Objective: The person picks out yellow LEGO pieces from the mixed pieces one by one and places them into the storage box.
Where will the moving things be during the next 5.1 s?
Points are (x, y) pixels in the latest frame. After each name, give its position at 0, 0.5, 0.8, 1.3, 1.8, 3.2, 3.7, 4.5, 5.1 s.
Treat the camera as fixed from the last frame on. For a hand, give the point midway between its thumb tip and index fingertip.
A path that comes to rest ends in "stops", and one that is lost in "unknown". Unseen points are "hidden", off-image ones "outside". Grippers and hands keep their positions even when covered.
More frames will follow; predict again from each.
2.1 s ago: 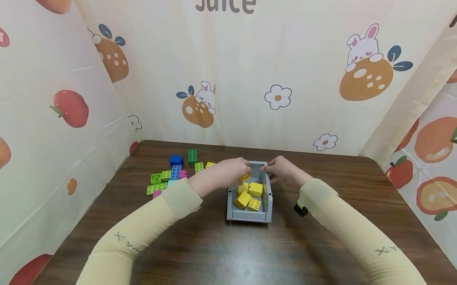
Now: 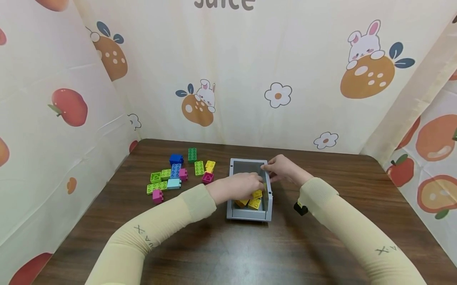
left hand: (259, 197) (260, 197) (260, 197) (256, 195) (251, 185) (226, 163) (219, 161) (215, 163) (214, 167)

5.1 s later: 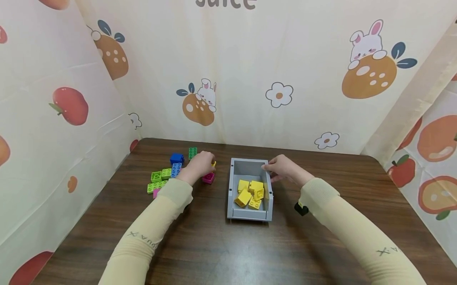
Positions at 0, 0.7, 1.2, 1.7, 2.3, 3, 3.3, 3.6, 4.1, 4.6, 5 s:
yellow LEGO brick: hidden hidden hidden hidden hidden (219, 156) (221, 155) (225, 154) (232, 154) (238, 156) (244, 161)
left hand: (214, 167) (214, 167) (214, 167) (212, 166) (212, 162) (220, 157) (223, 155) (227, 155) (235, 155) (242, 158) (247, 161)

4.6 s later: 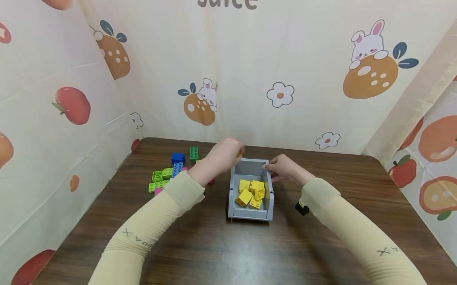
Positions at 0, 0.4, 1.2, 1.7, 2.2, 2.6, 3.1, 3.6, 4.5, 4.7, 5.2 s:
yellow LEGO brick: (239, 156) (245, 160) (253, 172) (256, 180) stops
left hand: (243, 158) (248, 161) (256, 174) (260, 181) (262, 185) (262, 185) (262, 186) (263, 187) (257, 177) (256, 173) (249, 166)

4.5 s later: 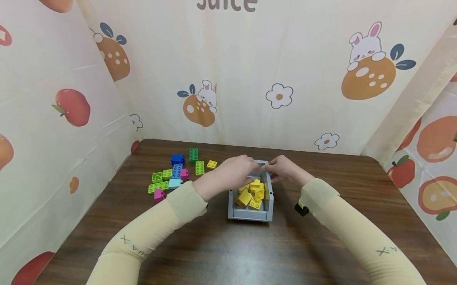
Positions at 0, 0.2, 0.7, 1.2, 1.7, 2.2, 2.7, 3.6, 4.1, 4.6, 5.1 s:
left hand: (257, 178) (255, 174) (248, 167) (238, 157) (230, 154) (220, 151) (215, 153) (216, 162) stops

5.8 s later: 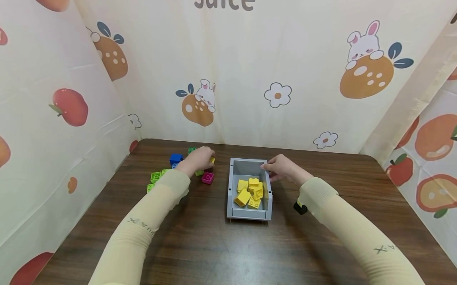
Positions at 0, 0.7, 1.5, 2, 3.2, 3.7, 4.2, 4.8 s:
yellow LEGO brick: (212, 160) (213, 158) (215, 154) (221, 155) (239, 177) (245, 188) (250, 196) hidden
left hand: (214, 161) (216, 159) (219, 156) (226, 158) (243, 181) (249, 193) (253, 201) unknown

